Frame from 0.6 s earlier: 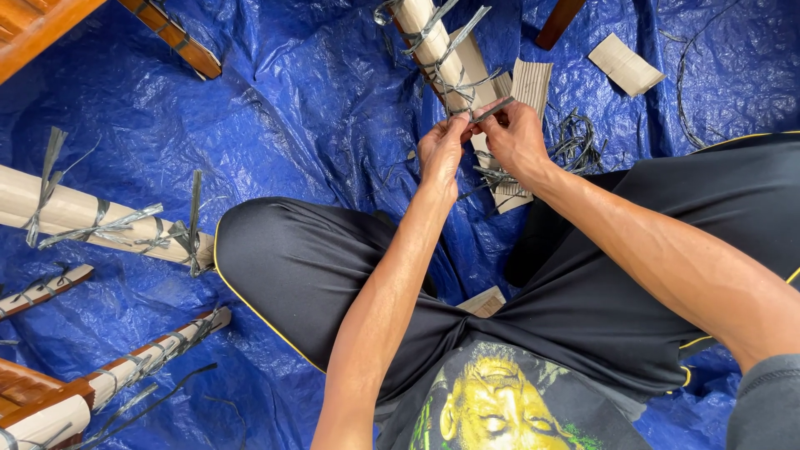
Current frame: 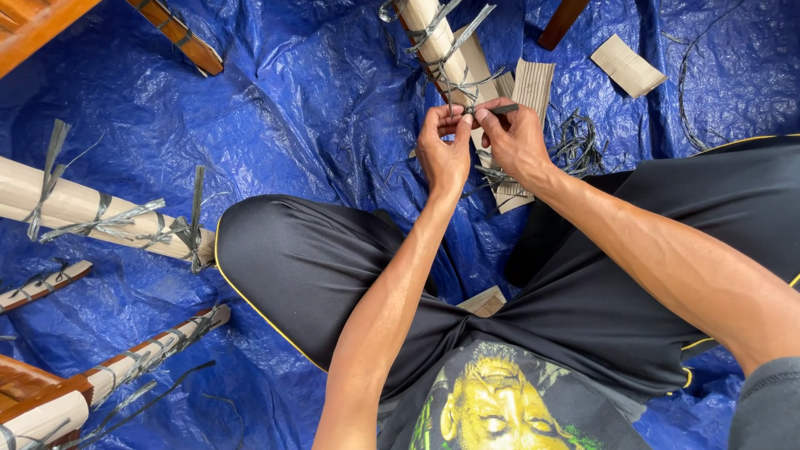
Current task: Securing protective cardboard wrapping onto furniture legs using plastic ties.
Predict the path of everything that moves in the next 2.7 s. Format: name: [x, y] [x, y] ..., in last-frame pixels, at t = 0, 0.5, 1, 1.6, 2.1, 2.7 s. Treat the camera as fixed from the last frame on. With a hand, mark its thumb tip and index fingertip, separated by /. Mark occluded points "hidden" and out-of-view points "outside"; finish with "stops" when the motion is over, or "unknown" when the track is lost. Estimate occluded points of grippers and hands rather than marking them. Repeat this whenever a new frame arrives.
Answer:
gray plastic tie strip: [476, 110] [477, 108] [486, 111] [443, 88] stops
bundle of dark plastic ties: [574, 143] [574, 143] [574, 143] [562, 130] [572, 97] [546, 164]
left hand: [469, 116]/[460, 111] [468, 111]/[461, 112] [436, 122]/[423, 113] [440, 150]/[424, 140] [410, 199]/[391, 180] [129, 221]/[57, 230]
right hand: [477, 113]/[475, 115] [487, 100]/[484, 108] [532, 96]/[535, 92] [531, 161]/[530, 153] [597, 91]/[601, 79] [464, 36]/[473, 7]

